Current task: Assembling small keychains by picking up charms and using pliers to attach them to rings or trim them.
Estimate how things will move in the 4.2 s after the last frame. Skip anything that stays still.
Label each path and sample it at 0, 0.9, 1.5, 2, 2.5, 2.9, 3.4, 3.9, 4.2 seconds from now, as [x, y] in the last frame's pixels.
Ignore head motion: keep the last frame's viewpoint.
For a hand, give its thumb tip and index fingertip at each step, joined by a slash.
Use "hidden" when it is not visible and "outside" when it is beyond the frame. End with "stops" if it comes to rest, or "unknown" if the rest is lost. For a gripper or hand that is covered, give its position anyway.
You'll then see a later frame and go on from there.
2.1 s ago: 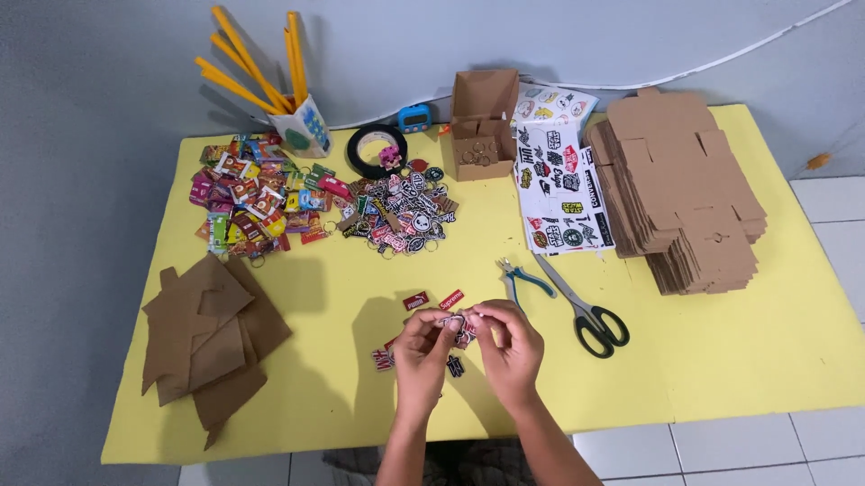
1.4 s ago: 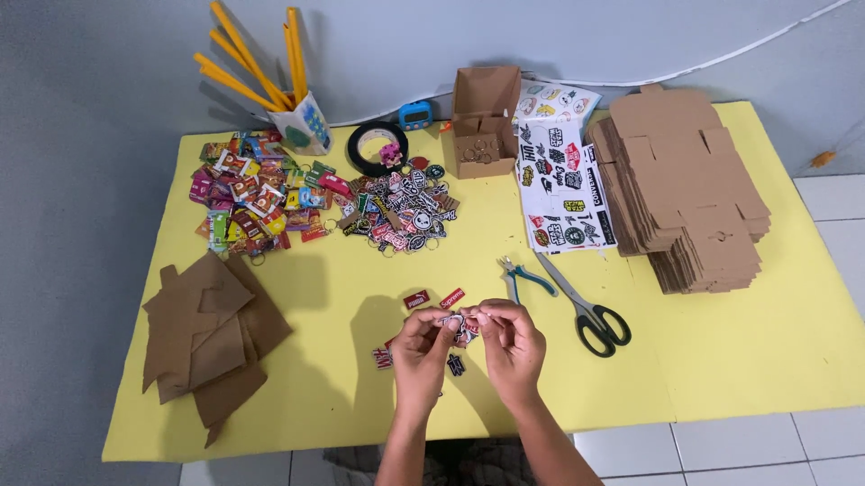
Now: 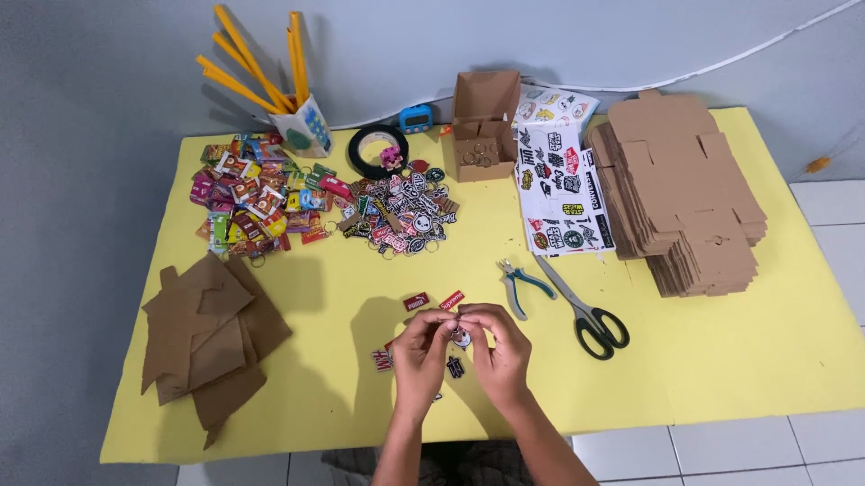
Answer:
black and white charm: [454, 321] [453, 315] [459, 316] [461, 316] [458, 314] [462, 316] [462, 319] [458, 318] [435, 312]
left hand: [452, 322]/[455, 318] [447, 317]/[448, 308] [454, 318]/[455, 311] [459, 322]/[460, 315] [453, 317]/[454, 310] [458, 320]/[461, 314] [458, 324]/[461, 318] [456, 320]/[456, 312] [435, 311]/[432, 309]
right hand: [466, 321]/[465, 317] [470, 325]/[466, 319] [476, 322]/[471, 316] [476, 315]/[471, 313] [471, 318]/[468, 313] [476, 321]/[473, 315] [477, 322]/[473, 317] [477, 321]/[474, 318] [495, 318]/[493, 318]

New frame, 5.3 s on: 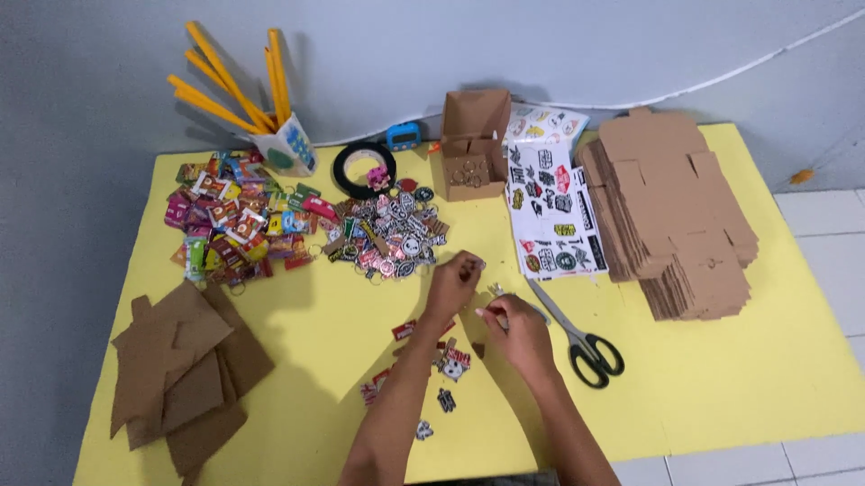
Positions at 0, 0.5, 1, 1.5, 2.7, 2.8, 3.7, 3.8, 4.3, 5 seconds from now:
black and white charm: [474, 267] [468, 263] [466, 262] [469, 262] [451, 326] stops
red and white keychain charm: hidden hidden hidden [476, 149] [470, 300] [464, 303] [468, 345] [467, 348] [458, 364] [459, 366]
left hand: [480, 266]/[480, 263] [475, 264]/[475, 263] [476, 265]/[475, 265] [477, 265]/[476, 265] [444, 314]/[440, 298] [455, 330]/[443, 305] [453, 355]/[453, 343] [450, 355]/[450, 347] [452, 367]/[455, 358] [451, 368]/[455, 361]
right hand: [479, 314]/[490, 310] [478, 175]/[482, 176] [468, 166]/[463, 166] [475, 150]/[472, 147] [471, 293]/[466, 291] [468, 301]/[461, 298] [476, 338]/[474, 332] [471, 341]/[472, 339] [460, 370]/[454, 362] [464, 364]/[462, 363]

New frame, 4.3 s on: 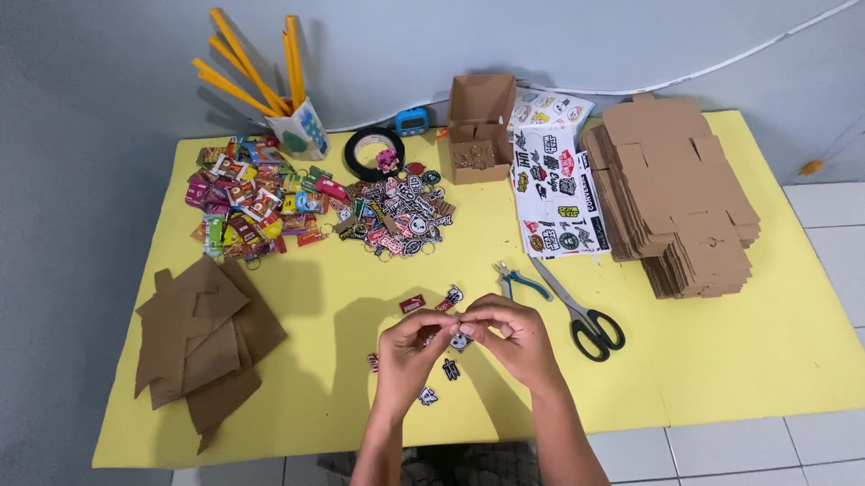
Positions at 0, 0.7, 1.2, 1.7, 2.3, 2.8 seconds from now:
red and white keychain charm: [461, 324] [462, 326] [461, 332] [461, 332] [440, 328] [428, 337]
left hand: [454, 328]/[457, 320] [454, 329]/[457, 322] [459, 327]/[460, 327] [459, 326]/[462, 326] [441, 320]/[444, 317] [421, 317]/[424, 314]
right hand: [462, 329]/[457, 322] [467, 324]/[464, 324] [466, 322]/[460, 332] [465, 323]/[461, 333] [472, 320]/[483, 297] [505, 297]/[525, 278]

